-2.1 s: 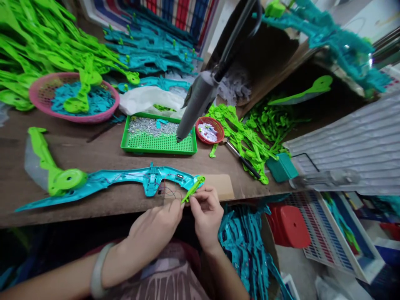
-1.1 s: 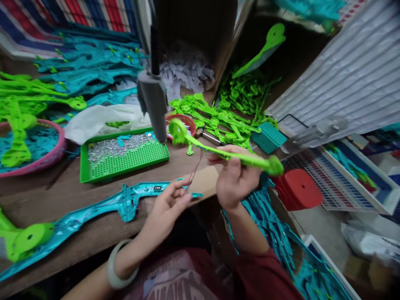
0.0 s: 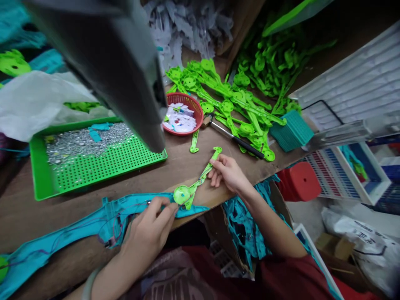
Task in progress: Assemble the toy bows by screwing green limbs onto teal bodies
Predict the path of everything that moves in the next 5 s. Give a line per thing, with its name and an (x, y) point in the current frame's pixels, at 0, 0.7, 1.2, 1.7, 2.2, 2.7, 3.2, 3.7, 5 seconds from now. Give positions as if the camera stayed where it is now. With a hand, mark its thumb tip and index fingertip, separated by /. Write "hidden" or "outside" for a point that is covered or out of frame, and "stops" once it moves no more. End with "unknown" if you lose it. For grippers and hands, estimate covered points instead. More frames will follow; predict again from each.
green limb inner half: (198, 181) (191, 185) (190, 186) (188, 189) (183, 191) (196, 176) hidden hidden (189, 185)
translucent plastic blade insert: hidden hidden hidden hidden hidden hidden hidden (274, 100) (201, 171)
left hand: (173, 212)/(176, 209) (174, 213)/(175, 209) (178, 217)/(181, 210) (173, 207)/(172, 209) (166, 199)/(164, 203) (166, 218)/(169, 205) unknown
right hand: (207, 159)/(212, 162) (192, 187)/(197, 190) (190, 189)/(194, 191) (191, 186)/(192, 189) (184, 199)/(184, 199) (186, 207)/(185, 202) (186, 22)/(189, 22) (281, 65)/(284, 82) (207, 184)/(196, 178)

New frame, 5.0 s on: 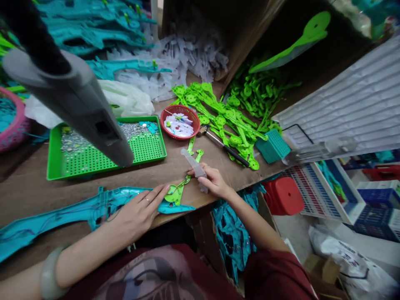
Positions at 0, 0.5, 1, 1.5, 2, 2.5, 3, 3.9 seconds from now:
translucent plastic blade insert: (195, 169) (212, 145) (212, 145) (212, 145) (212, 145) (212, 145) (212, 145) (243, 158)
right hand: (199, 180)/(190, 176) (197, 165)/(192, 163) (193, 173)/(191, 175) (194, 180)/(189, 175) (194, 181)/(188, 176) (193, 181)/(186, 178) (195, 189)/(186, 181) (236, 169)/(224, 170)

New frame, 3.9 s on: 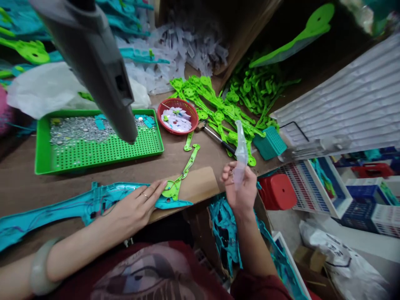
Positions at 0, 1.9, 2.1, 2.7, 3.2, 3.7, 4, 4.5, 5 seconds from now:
green limb cover half: hidden hidden (227, 133) (202, 165) (206, 160) (205, 172) (178, 182) stops
translucent plastic blade insert: (241, 154) (186, 180) stops
teal bow body: (66, 208) hidden (90, 193) (49, 219) (50, 220) (53, 214) (49, 215) (49, 216) (52, 214)
right hand: (234, 165)/(222, 166) (253, 106)/(254, 98) (236, 149)/(236, 143) (197, 190)/(193, 179) (197, 179)/(194, 171) (195, 207)/(192, 182) (166, 213)/(167, 192) (167, 216)/(169, 196) (229, 126)/(215, 153)

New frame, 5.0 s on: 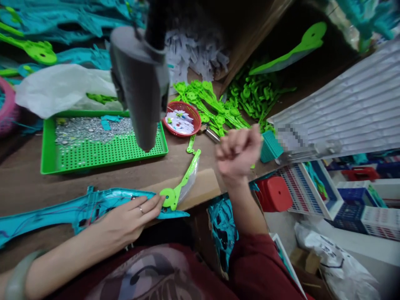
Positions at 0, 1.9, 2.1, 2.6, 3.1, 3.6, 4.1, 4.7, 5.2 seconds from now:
green limb cover half: (182, 182) (183, 186) (185, 182) (187, 179) (187, 176) (177, 184) (174, 182) (180, 182) (177, 183)
translucent plastic blade insert: (189, 182) (190, 189) (191, 185) (193, 183) (191, 181) (182, 186) (181, 184) (186, 185) (181, 185)
gray electric screwdriver: (141, 85) (141, 85) (141, 85) (141, 85) (141, 85) (153, 88) (162, 88) (162, 87) (157, 89)
teal bow body: (59, 212) (66, 208) (64, 208) (45, 214) stops
left hand: (142, 219)/(159, 212) (142, 222)/(161, 214) (148, 220)/(158, 215) (189, 184)/(183, 190) (184, 187)/(183, 186) (136, 161)/(139, 149) (165, 214)/(169, 200) (169, 220)/(177, 201) (131, 143)/(132, 137)
right hand: (237, 129)/(221, 154) (198, 158)/(200, 155) (196, 156)/(197, 158) (200, 154)/(198, 154) (197, 150)/(196, 157) (120, 115)/(120, 101) (130, 100)/(139, 91) stops

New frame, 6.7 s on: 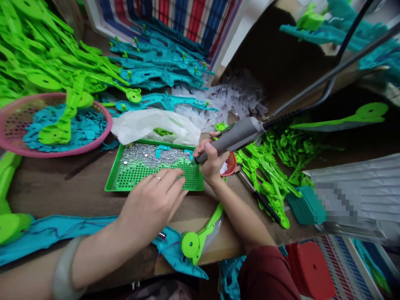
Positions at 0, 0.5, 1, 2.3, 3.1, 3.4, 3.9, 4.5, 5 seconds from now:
green limb cover half: (207, 228) (207, 228) (207, 228) (210, 229) (207, 229) (206, 229) (207, 228) (211, 221) (212, 221)
translucent plastic blade insert: (212, 234) (212, 234) (214, 233) (216, 235) (213, 235) (213, 234) (214, 231) (216, 227) (216, 226)
gray electric screwdriver: (233, 137) (228, 136) (219, 136) (334, 213) (266, 162) (259, 162) (253, 163) (246, 136) (231, 136)
left hand: (181, 180)/(181, 173) (185, 215)/(190, 205) (185, 275)/(199, 251) (201, 248)/(207, 223) (200, 240)/(204, 228) (201, 238)/(203, 232) (202, 238)/(204, 236) (202, 238)/(202, 239) (195, 269)/(207, 245)
right hand: (207, 142)/(210, 137) (204, 140)/(206, 137) (196, 141)/(202, 137) (277, 207)/(277, 188) (228, 167)/(221, 172) (228, 173)/(222, 180) (223, 172)/(219, 176) (217, 148)/(217, 146) (204, 144)/(205, 142)

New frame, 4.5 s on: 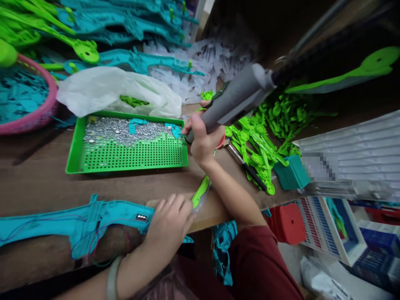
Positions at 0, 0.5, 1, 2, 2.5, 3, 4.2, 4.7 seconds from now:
green limb cover half: (198, 195) (198, 194) (192, 201) (192, 199) (190, 200) (188, 206) stops
translucent plastic blade insert: (203, 199) (203, 198) (197, 205) (197, 205) (195, 203) (193, 210) stops
gray electric screwdriver: (233, 100) (210, 100) (312, 138) (250, 105) (212, 104) (223, 102) (237, 109) (182, 117)
green perforated screw tray: (129, 143) (129, 143) (129, 143) (129, 143) (129, 143) (129, 143) (131, 158) (112, 157)
left hand: (188, 211)/(189, 212) (182, 238)/(193, 216) (169, 253)/(184, 229) (172, 246)/(186, 226) (166, 243)/(180, 225) (156, 197)/(162, 180) (135, 156)/(153, 156) (132, 215)/(145, 197)
right hand: (193, 112)/(196, 112) (180, 111)/(184, 110) (251, 134)/(257, 125) (203, 123)/(212, 110) (180, 114)/(189, 109) (186, 109)/(190, 106) (191, 115)/(200, 106) (148, 126)/(160, 115)

